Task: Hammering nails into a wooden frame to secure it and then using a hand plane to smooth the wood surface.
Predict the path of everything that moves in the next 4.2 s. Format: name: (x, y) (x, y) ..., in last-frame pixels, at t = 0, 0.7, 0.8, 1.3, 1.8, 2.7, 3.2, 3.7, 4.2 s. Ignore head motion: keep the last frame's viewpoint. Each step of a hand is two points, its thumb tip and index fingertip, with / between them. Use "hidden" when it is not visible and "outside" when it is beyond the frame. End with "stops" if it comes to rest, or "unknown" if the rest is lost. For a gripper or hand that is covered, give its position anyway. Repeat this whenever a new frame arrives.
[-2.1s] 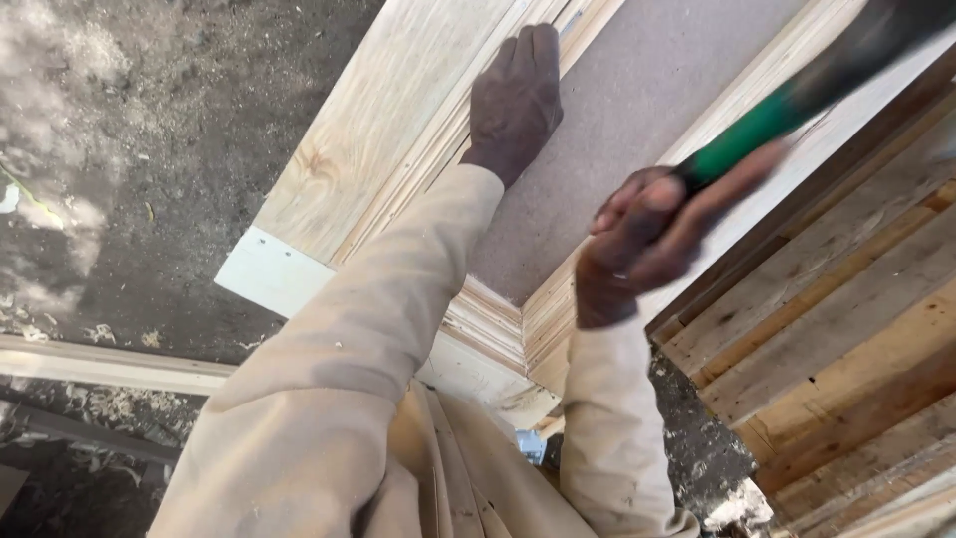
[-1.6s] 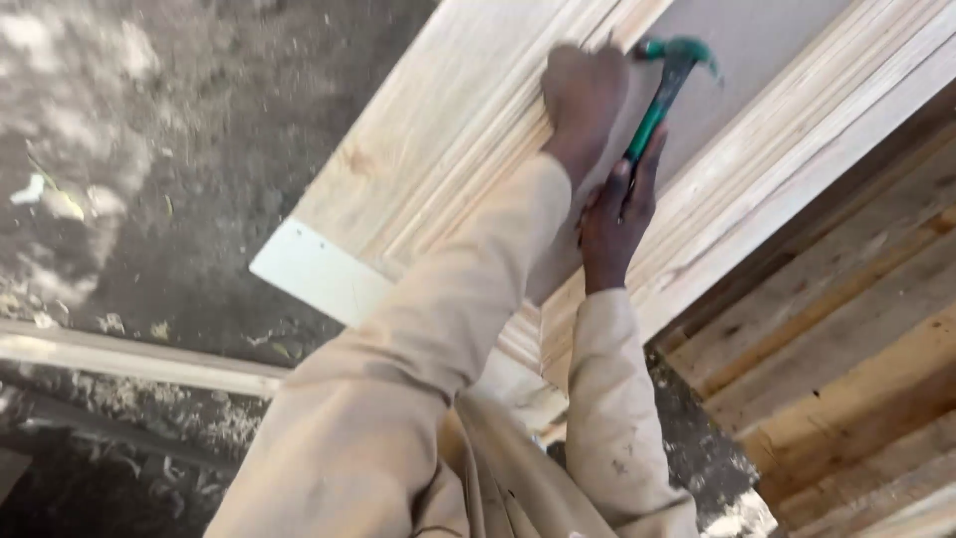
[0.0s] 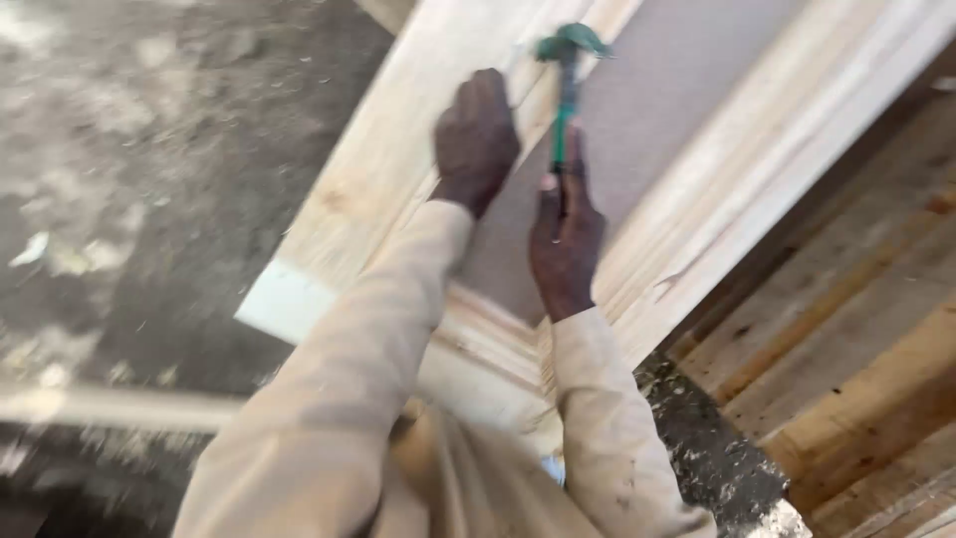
green claw hammer: hidden (578, 83) (581, 75) (601, 46) (591, 107) (725, 352) (772, 278) (833, 182) (917, 51)
long steel nail: hidden (530, 28) (529, 27) (527, 29) (537, 119) (551, 251) (582, 146) (619, 23) outside

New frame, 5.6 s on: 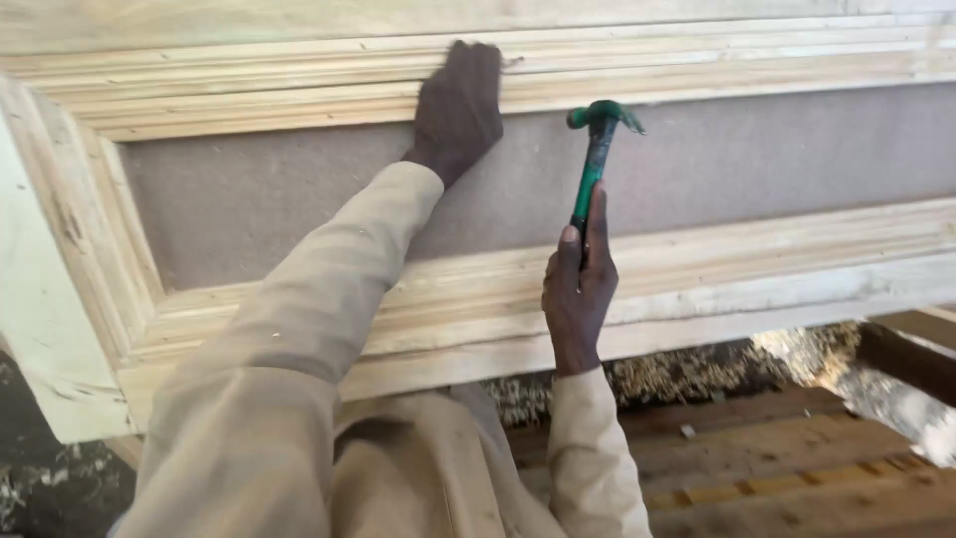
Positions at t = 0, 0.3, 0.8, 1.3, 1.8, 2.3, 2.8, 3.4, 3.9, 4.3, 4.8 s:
green claw hammer: (592, 172) (592, 179) (617, 157) (603, 136) (633, 126) (593, 163) (581, 153) (595, 159) (613, 168) (683, 85) (791, 82)
long steel nail: (511, 61) (521, 70) (537, 83) (536, 86) (540, 73) (541, 70) (549, 80) (536, 90) (600, 23) stops
left hand: (485, 79)/(495, 69) (524, 64)/(529, 63) (504, 66)/(516, 75) (509, 69)/(518, 79) (504, 83)/(523, 79) (504, 63)/(521, 65) (528, 54)/(526, 64) (513, 48)/(521, 56) (553, 27)/(569, 17) (566, 32)/(579, 29) (550, 43)/(577, 30)
right hand: (573, 224)/(603, 180) (575, 234)/(599, 193) (592, 220)/(618, 175) (584, 208)/(615, 167) (598, 206)/(631, 158) (572, 220)/(598, 178) (552, 213)/(586, 175) (572, 205)/(602, 165) (587, 223)/(615, 187) (635, 174)/(674, 133) (667, 154)/(687, 137)

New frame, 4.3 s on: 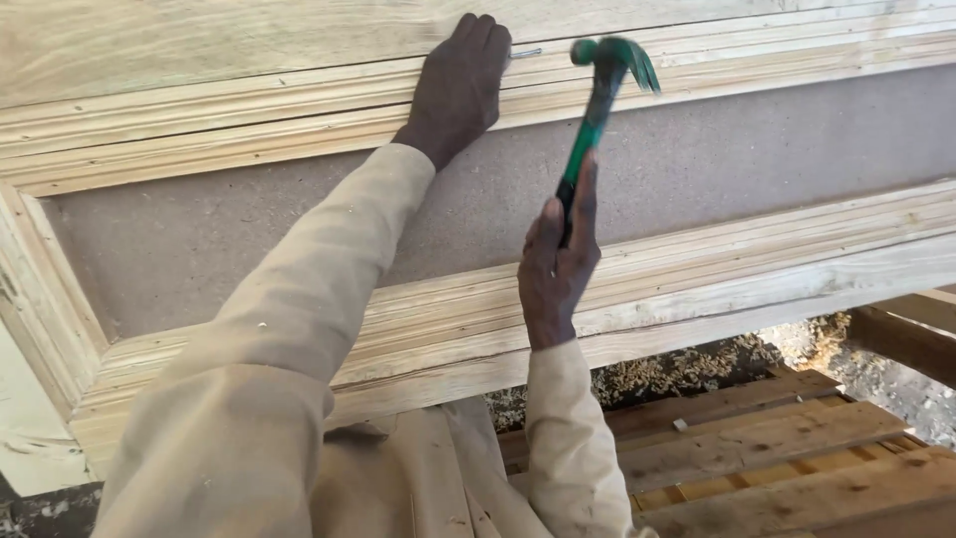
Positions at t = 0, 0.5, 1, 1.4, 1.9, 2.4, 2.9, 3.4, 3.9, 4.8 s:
green claw hammer: (592, 124) (693, 119) (638, 156) (640, 157) (640, 141) (763, 177) (685, 222) (686, 168) (741, 101) (749, 181)
long steel nail: (523, 54) (519, 53) (537, 71) (592, 85) (583, 89) (586, 92) (585, 92) (656, 62) (660, 59) (669, 132)
left hand: (488, 67)/(499, 65) (473, 80)/(496, 66) (516, 88)/(522, 91) (539, 86)/(565, 84) (532, 100)/(565, 86) (537, 101)/(568, 87) (562, 90)/(576, 90) (609, 72)/(640, 45) (617, 68)/(639, 57) (640, 99)/(652, 99)
right hand: (554, 216)/(592, 171) (580, 197)/(601, 176) (594, 215)/(631, 188) (597, 212)/(634, 184) (599, 210)/(634, 173) (652, 215)/(713, 183) (631, 250)/(673, 238) (646, 222)/(681, 200) (702, 169)/(740, 130) (699, 222)/(735, 208)

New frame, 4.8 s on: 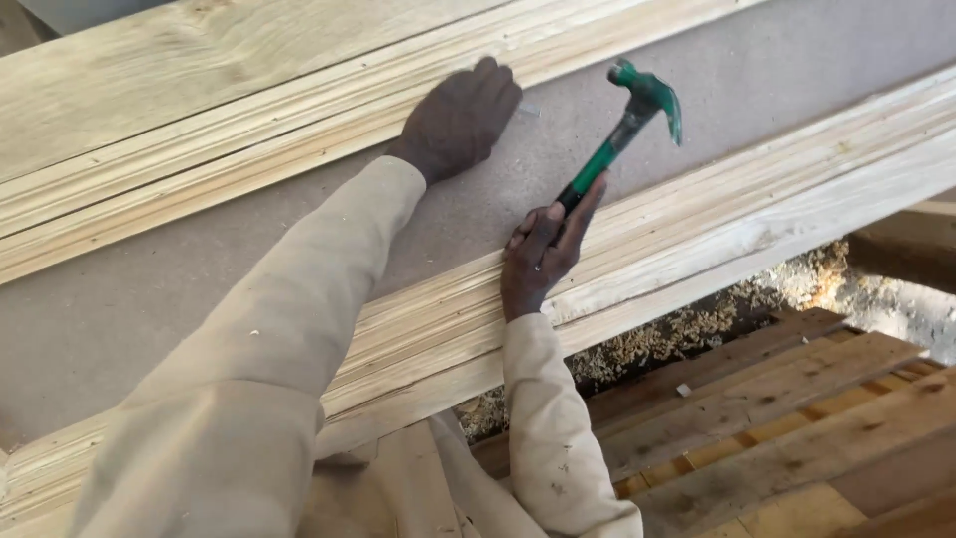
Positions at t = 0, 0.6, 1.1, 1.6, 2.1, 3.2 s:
green claw hammer: (608, 151) (593, 119) (602, 113) (642, 178) (628, 147) (681, 53)
long steel nail: (526, 112) (530, 61) (534, 56) (530, 46) hidden hidden
left hand: (485, 84)/(496, 80) (475, 69)/(504, 63) (473, 71)/(505, 51) (504, 34)/(513, 33) (554, 0)/(565, 7) (561, 8)/outside
right hand: (563, 206)/(606, 181) (551, 194)/(590, 156) (598, 199)/(601, 196) (593, 215)/(638, 192) (594, 200)/(631, 170) (636, 134)/(669, 94)

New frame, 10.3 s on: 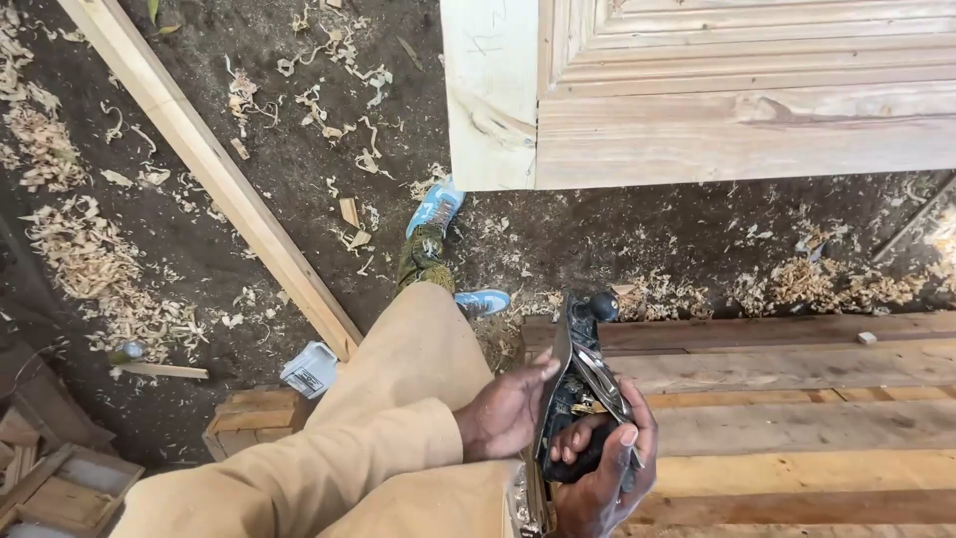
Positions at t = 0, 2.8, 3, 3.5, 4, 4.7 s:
metal hand plane: (580, 392) outside (535, 138) outside outside (557, 164)
left hand: (552, 366)/(556, 345) outside outside outside outside outside
right hand: (629, 430)/(623, 383) (559, 25)/(555, 21) (543, 166)/(556, 147) (547, 58)/(552, 40) outside (563, 240)/(585, 201)

